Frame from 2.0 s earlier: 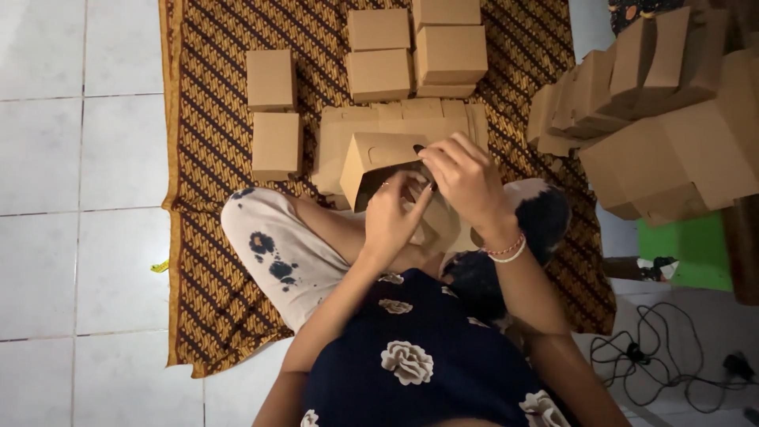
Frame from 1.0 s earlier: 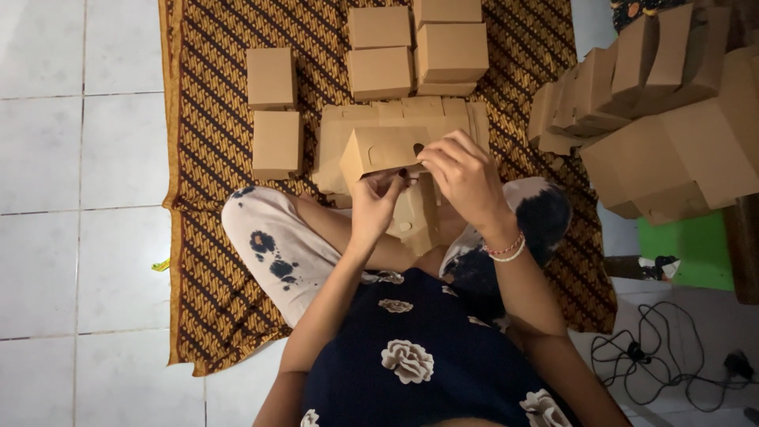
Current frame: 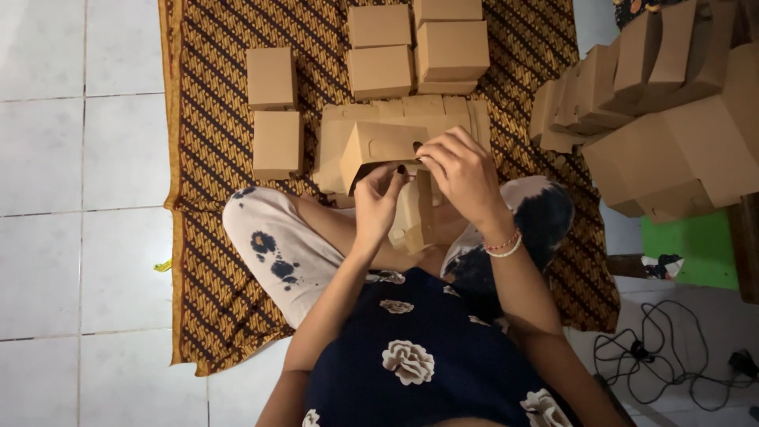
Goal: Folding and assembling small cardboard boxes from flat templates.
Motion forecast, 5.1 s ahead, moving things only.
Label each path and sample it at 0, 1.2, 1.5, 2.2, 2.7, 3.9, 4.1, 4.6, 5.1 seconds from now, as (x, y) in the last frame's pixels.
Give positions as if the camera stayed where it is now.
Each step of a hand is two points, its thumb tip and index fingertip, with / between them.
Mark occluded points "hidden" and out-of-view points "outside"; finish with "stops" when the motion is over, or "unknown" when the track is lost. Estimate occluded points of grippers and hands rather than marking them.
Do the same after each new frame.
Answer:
small brown cardboard box: (389, 160) (387, 158) (387, 158) (375, 160) (360, 144) (332, 154) (333, 157) (380, 175) (398, 174)
left hand: (400, 171)/(408, 165) (394, 165)/(403, 166) (401, 172)/(403, 165) (384, 160)/(388, 167) (378, 154)/(374, 181) (328, 146)/(334, 141) (332, 152)/(333, 145) (382, 165)/(378, 159) (432, 187)/(432, 180)
right hand: (422, 153)/(423, 155) (411, 155)/(414, 157) (412, 155)/(416, 159) (404, 171)/(396, 165) (400, 170)/(394, 163) (393, 181)/(396, 172) (397, 174)/(402, 173) (423, 164)/(427, 165) (431, 156)/(437, 158)

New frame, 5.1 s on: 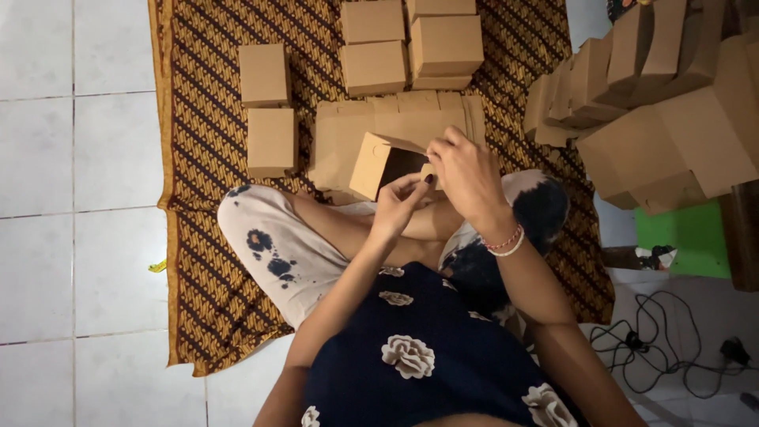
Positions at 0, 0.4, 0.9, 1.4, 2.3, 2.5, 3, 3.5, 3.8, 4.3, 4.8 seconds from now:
small brown cardboard box: (396, 172) (393, 192) (385, 192) (385, 187) (383, 179) (383, 179) (383, 176) (382, 173) (398, 161) (407, 162) (413, 172)
left hand: (430, 185)/(430, 178) (429, 175)/(435, 174) (419, 171)/(425, 172) (418, 171)/(422, 171) (417, 172)/(416, 168) (416, 171)/(416, 166) (406, 164)/(415, 167) (402, 161)/(400, 165) (364, 157)/(364, 157) (353, 159)/(359, 158) (344, 159)/(358, 152)
right hand: (429, 153)/(435, 155) (430, 159)/(432, 160) (430, 161)/(426, 159) (429, 161)/(425, 161) (427, 159)/(424, 159) (427, 156)/(426, 156) (427, 155)/(428, 158) (428, 172)/(421, 159) (467, 151)/(490, 116) (442, 143)/(453, 102) (476, 132)/(464, 92)

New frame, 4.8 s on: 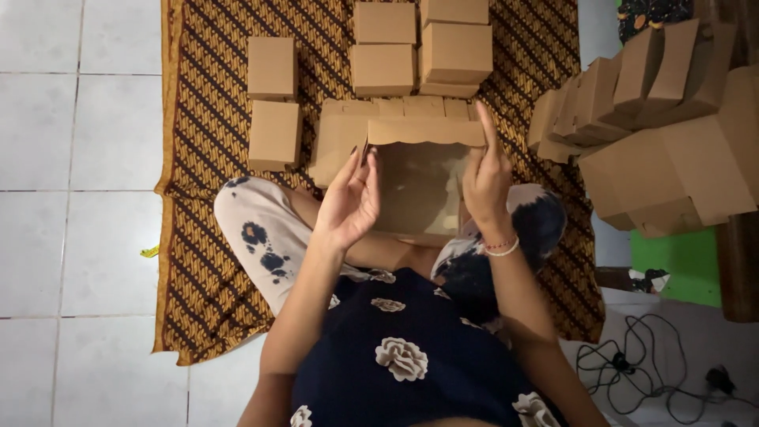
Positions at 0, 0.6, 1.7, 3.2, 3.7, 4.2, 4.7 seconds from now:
small brown cardboard box: (421, 176) (427, 151) (392, 160) (372, 164) (371, 160) (401, 158) (392, 167)
left hand: (352, 156)/(367, 151) (305, 174)/(309, 158) (339, 180)/(355, 176) (340, 156)/(345, 159) (331, 178)/(349, 162) (322, 174)/(332, 149) (347, 177)/(340, 153)
right hand: (486, 141)/(479, 101) (506, 138)/(520, 99) (471, 163)/(463, 130) (439, 179)/(418, 157) (391, 196)/(403, 162) (426, 195)/(424, 176) (416, 210)/(449, 189)

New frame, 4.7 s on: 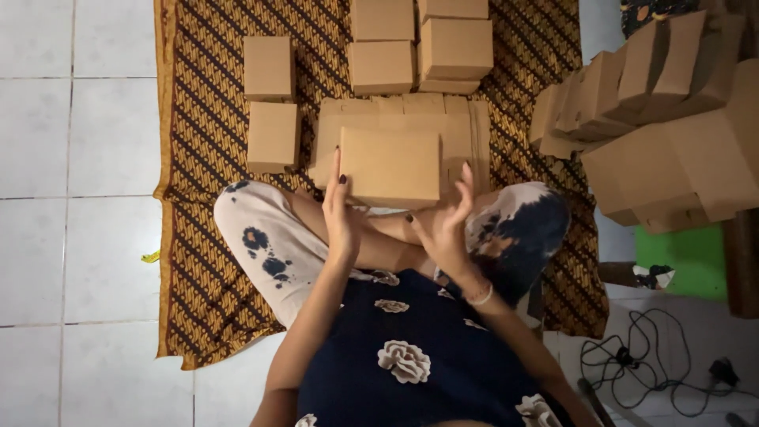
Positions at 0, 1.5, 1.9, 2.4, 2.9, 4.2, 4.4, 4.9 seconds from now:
small brown cardboard box: (389, 166) (376, 4) (383, 14) (380, 15) (391, 23) stops
brown cardboard box template: (403, 121) (403, 121) (403, 121) (403, 121) (403, 121) (403, 159) stops
left hand: (344, 177)/(336, 152) (374, 219)/(370, 212) (372, 215)/(370, 211) (376, 220)/(373, 216) (378, 234)/(374, 229) stops
right hand: (414, 209)/(448, 187) (393, 20)/(392, 32) (400, 24)/(401, 41) (392, 44)/(391, 51) (428, 174)/(431, 165) (473, 158)/(477, 158) (472, 157)/(473, 155) (474, 158)/(473, 151)

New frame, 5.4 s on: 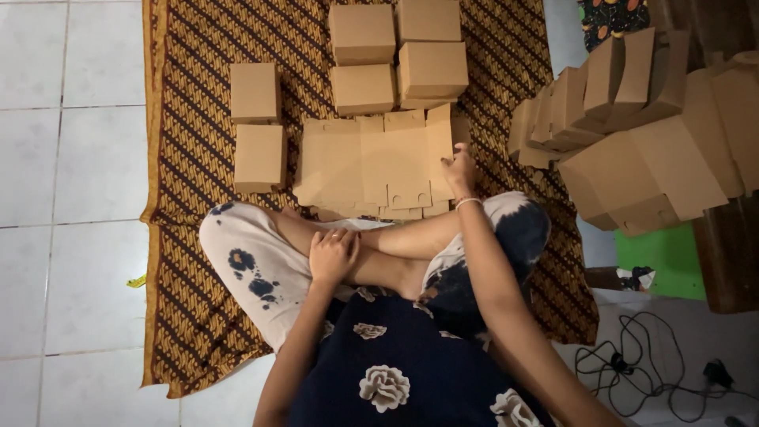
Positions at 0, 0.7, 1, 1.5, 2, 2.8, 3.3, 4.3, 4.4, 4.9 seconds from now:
brown cardboard box template: (378, 161) (379, 163) (381, 156) (433, 128) (382, 186) (381, 210) (381, 200) (367, 216) (368, 217) (356, 188)
left hand: (358, 237)/(355, 234) (358, 238)/(355, 237) (360, 239)/(356, 237) (360, 237)/(355, 225) (394, 246)/(341, 196) (336, 244)/(350, 205) (344, 228)/(317, 205) (328, 209)/(349, 233) (335, 212)/(351, 238) (379, 227)/(369, 213)
right hand: (446, 159)/(454, 151) (453, 157)/(455, 151) (456, 153)/(454, 143) (485, 176)/(502, 156) (379, 273)/(377, 261) (429, 177)/(423, 157) (446, 165)/(440, 167) (417, 205)/(410, 207) (423, 204)/(415, 205) (442, 190)/(438, 194)

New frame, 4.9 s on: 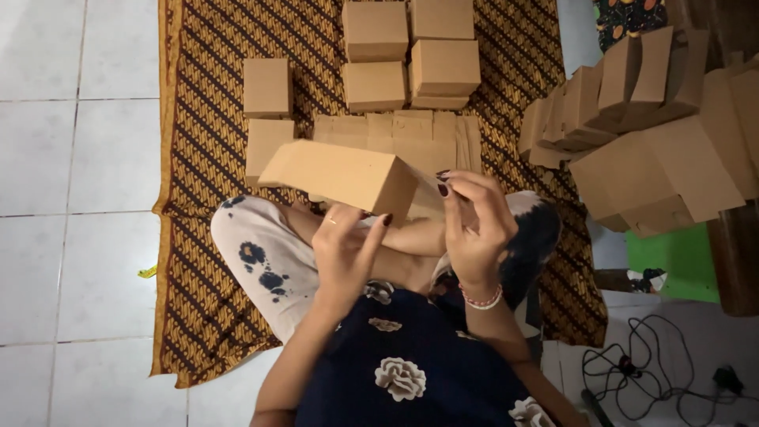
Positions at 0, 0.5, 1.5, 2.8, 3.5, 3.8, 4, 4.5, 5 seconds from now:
brown cardboard box template: (362, 180) (361, 180) (361, 176) (350, 177) (362, 178) (368, 163) (372, 142) (388, 154) (382, 155)
left hand: (384, 218)/(375, 204) (391, 214)/(402, 214) (405, 211)/(410, 202) (394, 204)/(392, 190) (421, 216)/(405, 190) (429, 185)/(406, 154) (431, 163)/(406, 135) (363, 140)/(382, 155) (360, 157)/(347, 155)
right hand: (448, 182)/(445, 185) (427, 194)/(432, 195) (426, 192)/(428, 190) (410, 189)/(414, 192) (421, 198)/(429, 193) (421, 166)/(422, 166) (421, 143)/(418, 136) (455, 135)/(451, 135) (433, 151)/(440, 116)

